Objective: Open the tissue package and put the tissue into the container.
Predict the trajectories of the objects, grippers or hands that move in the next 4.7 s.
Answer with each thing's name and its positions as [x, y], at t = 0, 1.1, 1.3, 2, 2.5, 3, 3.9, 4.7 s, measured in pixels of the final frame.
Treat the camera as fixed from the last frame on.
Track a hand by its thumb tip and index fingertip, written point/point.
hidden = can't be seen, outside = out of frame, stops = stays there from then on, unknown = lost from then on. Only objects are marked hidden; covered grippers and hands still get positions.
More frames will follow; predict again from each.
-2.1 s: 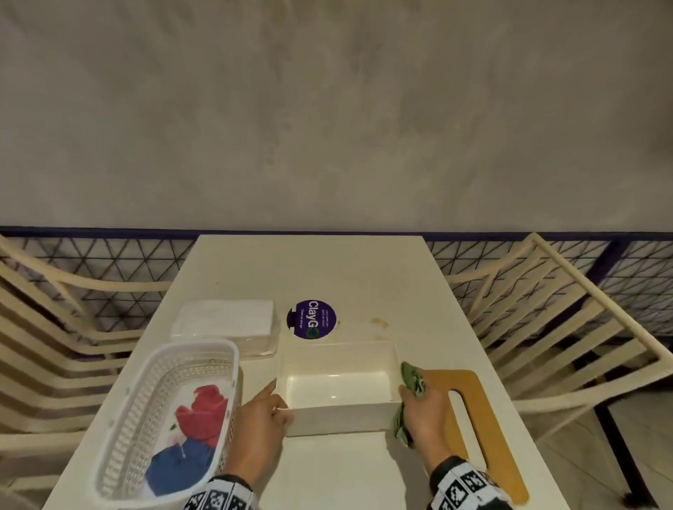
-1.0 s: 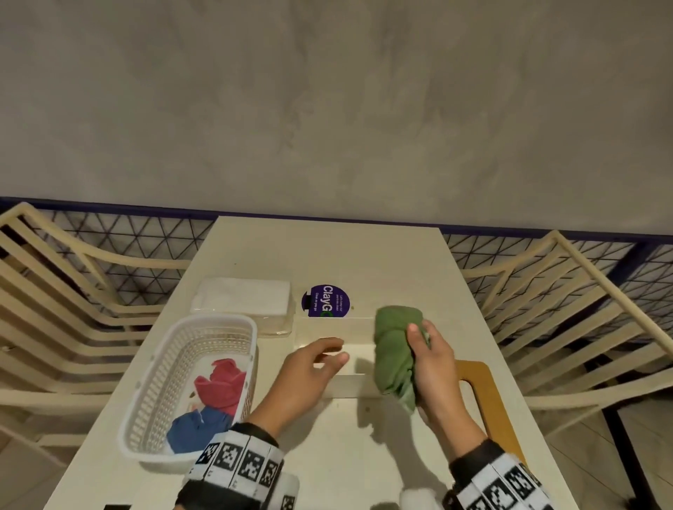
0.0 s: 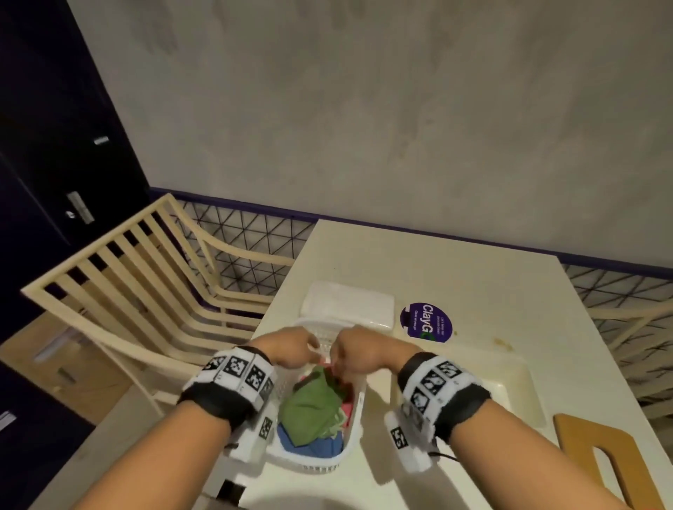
stack of white tissues: [349, 308] [364, 272] [385, 249] [477, 463] [486, 469] [495, 485] [504, 479] [493, 469]
clear plastic tissue wrapper: [350, 312] [364, 279] [385, 255] [476, 469] [485, 477] [494, 491] [504, 489] [492, 476]
left hand: [325, 357]/[316, 347] [354, 290]/[332, 259] [377, 295]/[343, 241] outside/[447, 437] [462, 429]/[466, 405] [488, 435]/[495, 411] [472, 432]/[485, 410] [500, 434]/[477, 381]
right hand: [337, 370]/[340, 374] [390, 261]/[400, 259] [408, 243]/[421, 223] [494, 501]/[485, 462] [504, 443]/[508, 403] [502, 426]/[509, 432] [561, 459]/[533, 459] [576, 488]/[528, 480]

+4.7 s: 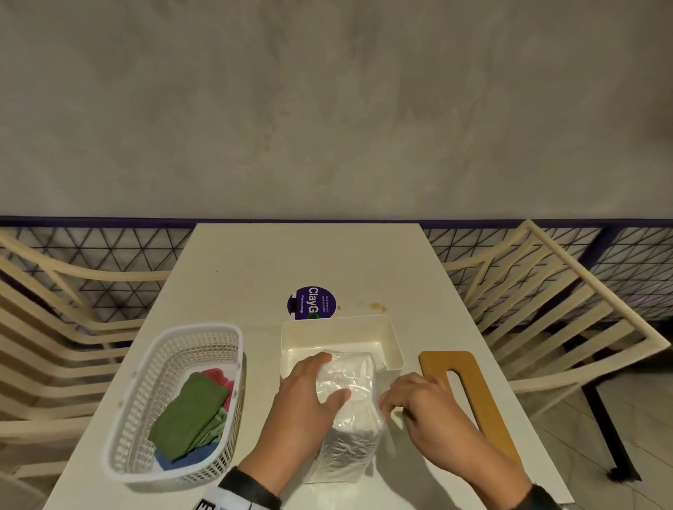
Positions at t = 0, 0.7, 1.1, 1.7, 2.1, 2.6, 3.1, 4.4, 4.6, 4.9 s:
clear plastic tissue wrapper: [347, 422] [347, 414] [349, 418] [352, 425] [355, 426] [353, 427] [345, 435] [358, 431] stops
left hand: [348, 383]/[330, 343] [314, 354]/[317, 350] [332, 382]/[317, 362] [316, 374]/[332, 337] [352, 361]/[348, 366] [355, 325]/[344, 346] [338, 323]/[338, 337] [330, 353]/[338, 359] [327, 346]/[336, 352] [360, 405]/[348, 364]
right hand: [408, 407]/[374, 415] [367, 375]/[370, 365] [370, 378]/[364, 359] [377, 381]/[372, 362] [379, 379]/[376, 363] [378, 384]/[375, 371] [373, 466]/[365, 473] [368, 345]/[363, 364] [381, 346]/[375, 340] [386, 461]/[369, 400]

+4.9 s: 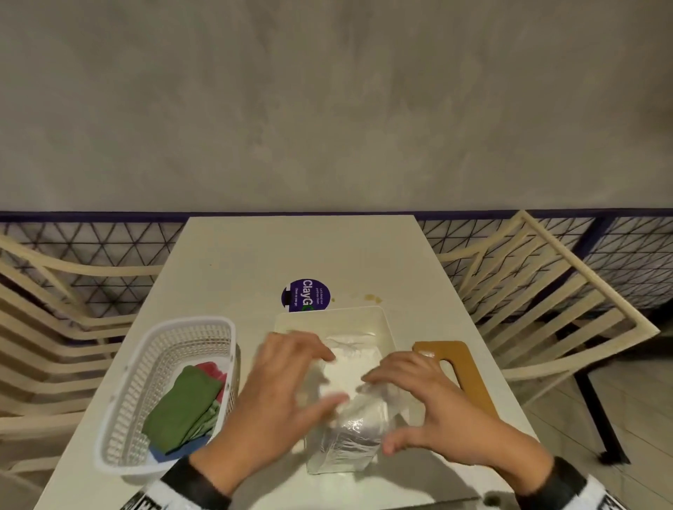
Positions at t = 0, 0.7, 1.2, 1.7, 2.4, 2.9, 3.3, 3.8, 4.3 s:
stack of white tissues: [347, 403] [366, 408] [396, 410] [358, 442] [347, 433] [350, 438] [352, 433] [359, 426] [369, 429]
clear plastic tissue wrapper: [348, 419] [361, 435] [402, 426] [371, 451] [361, 444] [362, 448] [368, 445] stops
left hand: [351, 395]/[339, 355] [339, 441]/[295, 345] [398, 455]/[407, 360] [367, 508]/[373, 389] [358, 481]/[362, 387] [359, 479]/[370, 394] [363, 476]/[367, 383] [353, 466]/[355, 375] [351, 477]/[360, 380]
right hand: [376, 449]/[360, 389] [407, 406]/[409, 431] [452, 414]/[448, 417] [408, 416]/[398, 447] [396, 412]/[388, 414] [396, 438]/[392, 417] [389, 416]/[402, 430] [384, 410]/[391, 422] [399, 430]/[399, 424]

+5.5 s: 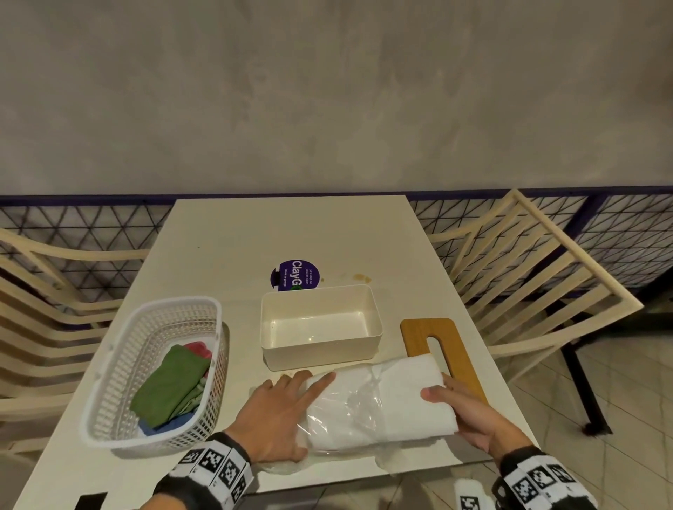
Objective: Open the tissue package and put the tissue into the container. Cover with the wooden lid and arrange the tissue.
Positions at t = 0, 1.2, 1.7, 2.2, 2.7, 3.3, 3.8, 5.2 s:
stack of white tissues: [381, 403] [342, 240] [327, 283] [322, 298] [320, 312] [322, 325] [320, 323] [319, 306]
clear plastic tissue wrapper: [331, 419] [323, 400] stops
slotted wooden lid: [442, 358] [442, 358] [442, 358] [442, 358] [442, 358] [442, 358] [442, 358] [374, 257]
left hand: [312, 448]/[336, 370] [323, 324]/[341, 336] [257, 250]/[289, 272] [272, 289]/[278, 306] [268, 312]/[271, 312] [311, 312]/[320, 296] [279, 326]/[286, 311] [338, 248]/[328, 221]
right hand: [417, 398]/[411, 376] [426, 231]/[389, 216] [364, 274]/[362, 281] [357, 293]/[361, 300] [353, 304]/[369, 306] [340, 305]/[332, 300] [359, 324]/[358, 311] [406, 240]/[391, 208]

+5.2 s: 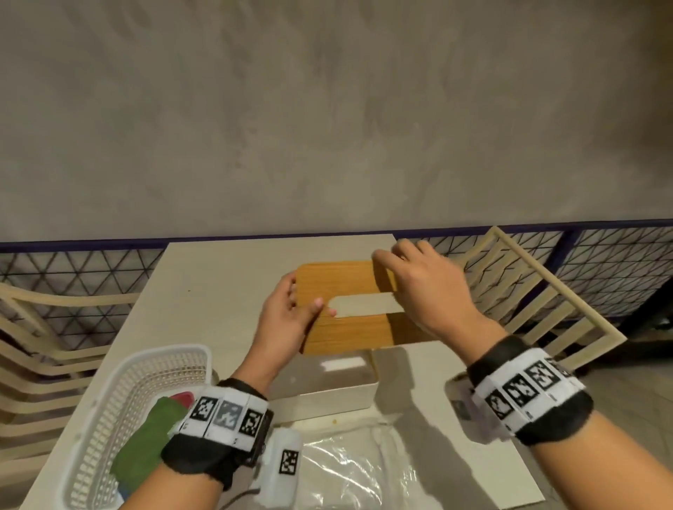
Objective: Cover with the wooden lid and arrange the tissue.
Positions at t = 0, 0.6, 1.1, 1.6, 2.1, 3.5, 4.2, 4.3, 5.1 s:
stack of white tissues: [331, 370] [331, 370] [331, 370] [331, 370] [331, 370] [331, 370] [286, 349] [281, 347] [303, 346]
slotted wooden lid: [363, 305] [305, 362] [312, 358] stops
left hand: [328, 296]/[318, 270] [262, 353]/[252, 355] [270, 355]/[258, 352] [270, 356]/[252, 345] [278, 357]/[254, 334] [287, 394]/[266, 339] [294, 351]/[291, 350] [291, 347]/[289, 352] [278, 344]/[287, 349]
right hand: [393, 285]/[378, 255] [347, 358]/[357, 355] [361, 356]/[367, 348] [360, 356]/[371, 346] [355, 356]/[362, 333] [288, 358]/[292, 366] [298, 343]/[296, 350] [297, 357]/[303, 349] [338, 344]/[333, 354]

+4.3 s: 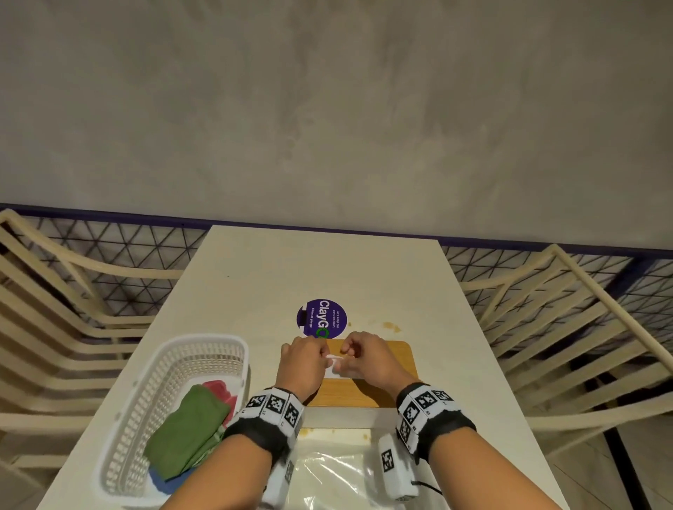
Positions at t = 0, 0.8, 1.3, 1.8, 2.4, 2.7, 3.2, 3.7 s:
stack of white tissues: [333, 366] [358, 367] [362, 362] [356, 365] [366, 368] [366, 366] [366, 356] [368, 354]
left hand: [329, 353]/[327, 358] [316, 348]/[325, 355] [329, 367]/[329, 347] [317, 359]/[328, 357] [321, 359]/[324, 358] [310, 347]/[320, 349] [310, 337]/[316, 347] [302, 315]/[308, 325]
right hand: [334, 365]/[342, 357] [378, 356]/[373, 367] [380, 345]/[379, 356] [382, 350]/[373, 329] [391, 366]/[398, 350] [406, 354]/[404, 355] [407, 342]/[407, 353] [408, 350]/[408, 351]

